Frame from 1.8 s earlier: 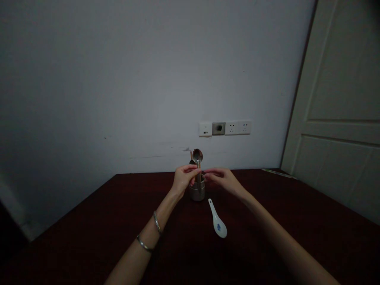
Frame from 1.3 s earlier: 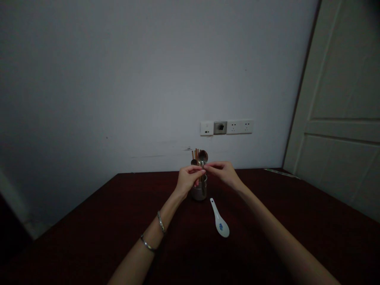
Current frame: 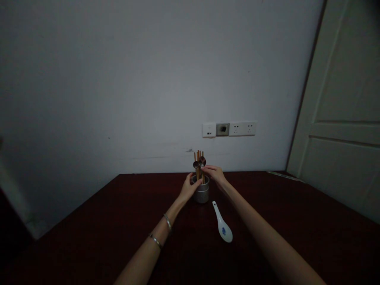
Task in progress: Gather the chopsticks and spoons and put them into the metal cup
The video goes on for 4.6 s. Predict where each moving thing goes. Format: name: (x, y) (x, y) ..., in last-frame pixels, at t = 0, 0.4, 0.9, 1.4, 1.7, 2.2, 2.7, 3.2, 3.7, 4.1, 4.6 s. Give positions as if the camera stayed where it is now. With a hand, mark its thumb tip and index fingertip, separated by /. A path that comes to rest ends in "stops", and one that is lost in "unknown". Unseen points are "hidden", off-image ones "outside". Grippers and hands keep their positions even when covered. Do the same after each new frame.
large metal spoon: (201, 166) (199, 173) stops
white ceramic spoon with blue pattern: (223, 225) (223, 225) (223, 225) (223, 225) (223, 225) (223, 225) (223, 225) (217, 210) (214, 181) (214, 175) (203, 167)
left hand: (201, 179)/(195, 173) (201, 181)/(197, 173) (202, 181)/(198, 174) (200, 179)/(196, 174) (198, 178)/(194, 174) (192, 173)/(192, 172) (188, 171)/(188, 170) (184, 163)/(185, 164) (207, 186)/(202, 196) (207, 183)/(206, 192) (193, 164)/(194, 168)
right hand: (202, 168)/(202, 169) (200, 175)/(200, 175) (202, 178)/(202, 179) (211, 174)/(210, 175) (216, 188)/(215, 187) (215, 203)/(210, 197) (216, 206)/(211, 203) (216, 190)/(213, 187) (224, 168)/(223, 164) (227, 164)/(226, 159) (218, 174)/(217, 169)

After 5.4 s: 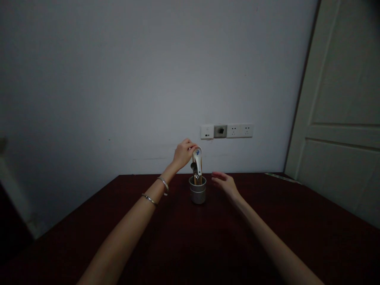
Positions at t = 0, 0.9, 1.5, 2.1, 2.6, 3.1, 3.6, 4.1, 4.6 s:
white ceramic spoon with blue pattern: (198, 159) (202, 174) (201, 182) stops
left hand: (197, 147)/(198, 148) (203, 165)/(204, 166) (203, 176)/(203, 177) (202, 180)/(203, 179) (182, 168)/(186, 172) (178, 180)/(181, 183) (179, 184)/(182, 188) stops
right hand: (211, 178)/(212, 173) (199, 199)/(204, 184) (199, 200)/(202, 187) (199, 200)/(202, 187) (199, 200)/(202, 186) (199, 200)/(203, 186) (199, 200)/(203, 186) (200, 204)/(204, 186) (212, 199)/(210, 185)

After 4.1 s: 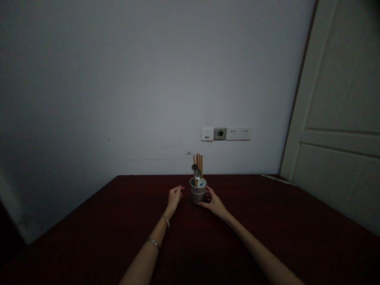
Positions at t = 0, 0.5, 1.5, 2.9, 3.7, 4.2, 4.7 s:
white ceramic spoon with blue pattern: (202, 184) (202, 184) (202, 184) (189, 175) (108, 187) (108, 192) (107, 192)
metal cup: (198, 192) (198, 192) (198, 192) (187, 184) (105, 198) (104, 202) (103, 202)
left hand: (182, 185)/(184, 189) (181, 186)/(185, 190) (182, 190)/(186, 192) (189, 182)/(182, 173) (110, 193)/(100, 187) (108, 198)/(97, 192) (106, 198)/(100, 192)
right hand: (200, 204)/(204, 186) (212, 199)/(210, 185) (225, 199)/(223, 194) (225, 199)/(223, 195) (224, 200)/(223, 197) (224, 201)/(222, 198) (196, 184)/(195, 180)

